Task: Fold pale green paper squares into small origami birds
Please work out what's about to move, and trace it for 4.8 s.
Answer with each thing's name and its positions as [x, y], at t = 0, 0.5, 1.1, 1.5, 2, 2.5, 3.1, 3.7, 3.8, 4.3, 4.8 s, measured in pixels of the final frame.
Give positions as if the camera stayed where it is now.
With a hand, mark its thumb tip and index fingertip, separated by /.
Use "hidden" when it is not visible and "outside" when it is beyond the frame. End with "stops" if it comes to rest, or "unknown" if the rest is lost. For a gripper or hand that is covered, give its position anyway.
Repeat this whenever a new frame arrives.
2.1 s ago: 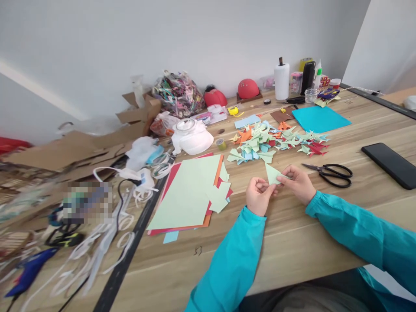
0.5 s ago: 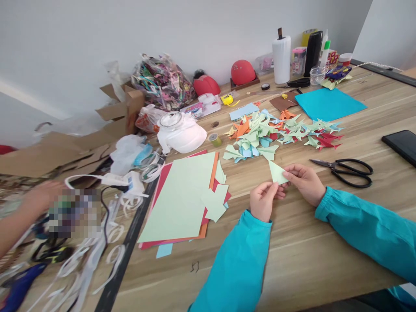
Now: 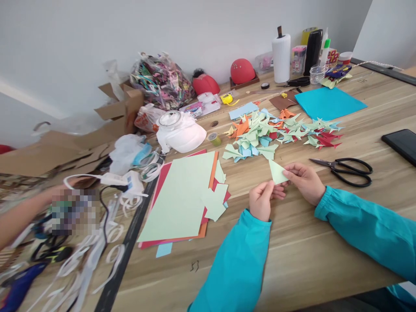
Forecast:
small folded pale green paper: [277, 173] [273, 176] [272, 176] [272, 176] [271, 176] [270, 176] [270, 177] [270, 176] [271, 176] [271, 184] [271, 183]
left hand: [276, 181]/[280, 186] [284, 181]/[284, 190] [282, 179]/[282, 194] [281, 180]/[282, 194] [281, 180]/[281, 195] [277, 179]/[279, 192] [278, 180]/[282, 191] [276, 179]/[280, 192] [279, 181]/[282, 193] [287, 188]/[287, 198] [286, 190]/[285, 198]
right hand: [282, 172]/[283, 171] [280, 177]/[281, 176] [279, 177]/[280, 179] [279, 179]/[281, 182] [281, 176]/[281, 181] [283, 172]/[281, 168] [282, 175]/[283, 189] [285, 168]/[284, 186] [280, 180]/[285, 191] [280, 186]/[292, 200] [278, 189]/[288, 201]

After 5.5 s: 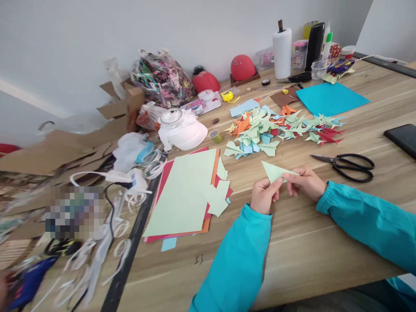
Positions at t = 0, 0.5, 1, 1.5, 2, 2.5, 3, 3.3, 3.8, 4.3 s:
small folded pale green paper: [274, 172] [280, 170] [283, 171] [280, 173] [275, 173] [271, 170] [272, 180] [275, 177] [278, 173] [278, 171]
left hand: [281, 178]/[278, 194] [282, 178]/[281, 187] [285, 180]/[283, 190] [283, 180]/[281, 191] [276, 176]/[273, 189] [274, 173]/[274, 185] [287, 187]/[288, 194] [282, 189]/[284, 196] [280, 187]/[281, 195] [278, 185]/[281, 191]
right hand: [283, 175]/[289, 190] [281, 185]/[283, 187] [284, 191]/[287, 198] [288, 191]/[292, 197] [290, 186]/[294, 193] [283, 181]/[289, 189] [280, 181]/[288, 191] [281, 181]/[292, 189] [285, 174]/[295, 183] [284, 171]/[294, 182]

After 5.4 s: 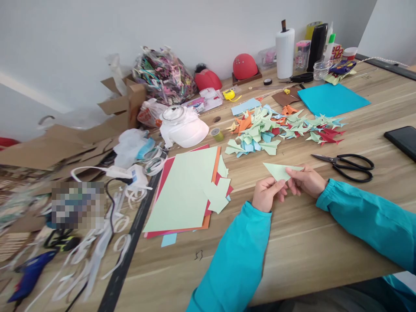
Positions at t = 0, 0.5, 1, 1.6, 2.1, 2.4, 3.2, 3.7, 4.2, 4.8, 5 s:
left hand: [286, 181]/[286, 188] [285, 179]/[285, 183] [280, 175]/[280, 186] [267, 169]/[271, 173] [287, 182]/[283, 185] [280, 175]/[280, 187] [281, 178]/[281, 181] [280, 176]/[280, 180] [287, 178]/[285, 188] [275, 172]/[276, 185] [278, 173]/[279, 186]
right hand: [285, 169]/[291, 188] [292, 159]/[293, 188] [279, 183]/[283, 194] [280, 187]/[289, 197] [278, 192]/[286, 201] [278, 195]/[288, 204] [277, 194]/[288, 203] [279, 191]/[285, 199] [289, 163]/[289, 185] [293, 160]/[290, 184] [279, 187]/[283, 193]

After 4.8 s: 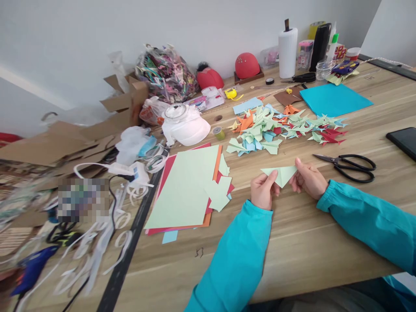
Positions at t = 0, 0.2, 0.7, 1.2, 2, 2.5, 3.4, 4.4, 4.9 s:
small folded pale green paper: [281, 175] [285, 173] [286, 174] [285, 173] [282, 171] [286, 172] [286, 171] [284, 175] [293, 178]
left hand: [277, 171]/[277, 184] [279, 172]/[280, 186] [270, 167]/[274, 184] [261, 168]/[277, 179] [284, 175]/[280, 163] [287, 180]/[282, 166] [289, 182]/[283, 168] [291, 183]/[284, 165] [288, 180]/[282, 164]
right hand: [295, 159]/[291, 183] [280, 186]/[284, 193] [280, 185]/[290, 195] [280, 184]/[284, 190] [288, 176]/[276, 168] [285, 176]/[281, 169] [288, 171]/[282, 169] [288, 177]/[283, 170] [288, 177]/[285, 169]

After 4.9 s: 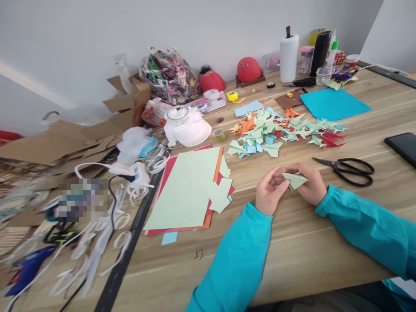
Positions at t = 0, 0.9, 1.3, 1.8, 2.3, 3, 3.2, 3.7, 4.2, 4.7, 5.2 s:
small folded pale green paper: [294, 180] [285, 179] [283, 179] [282, 184] [282, 186] [287, 189] [287, 183] [287, 179] [289, 177] [287, 182] [287, 184]
left hand: [289, 183]/[282, 167] [280, 176]/[281, 172] [280, 178]/[280, 174] [279, 177]/[280, 175] [276, 174]/[281, 178] [287, 181]/[287, 181] [292, 186]/[288, 181] [293, 187]/[288, 186] [295, 187]/[288, 183] [285, 180]/[287, 178] [286, 181]/[287, 180]
right hand: [288, 179]/[286, 172] [291, 178]/[284, 171] [286, 177]/[287, 175] [287, 176]/[287, 180] [285, 180]/[286, 183] [285, 178]/[288, 181] [288, 174]/[290, 178] [291, 169]/[292, 174] [291, 165]/[292, 171] [286, 175]/[287, 175] [286, 178]/[285, 177]

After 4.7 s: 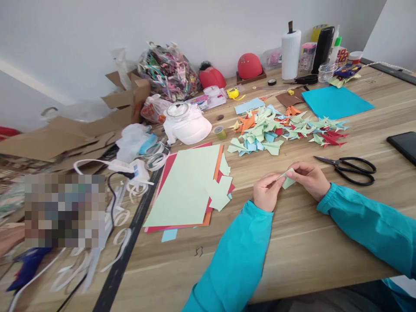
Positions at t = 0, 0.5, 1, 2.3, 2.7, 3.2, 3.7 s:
small folded pale green paper: [288, 180] [288, 183] [289, 183] [292, 178] [285, 174] [282, 185] [283, 188]
left hand: [286, 178]/[288, 176] [286, 179]/[288, 178] [287, 180]/[286, 179] [285, 178]/[284, 181] [278, 174]/[277, 172] [281, 175]/[280, 179] [283, 178]/[281, 185]
right hand: [287, 174]/[288, 174] [286, 176]/[286, 176] [288, 174]/[289, 178] [291, 165]/[287, 168] [288, 171]/[286, 173] [283, 183]/[283, 184] [283, 183]/[288, 189]

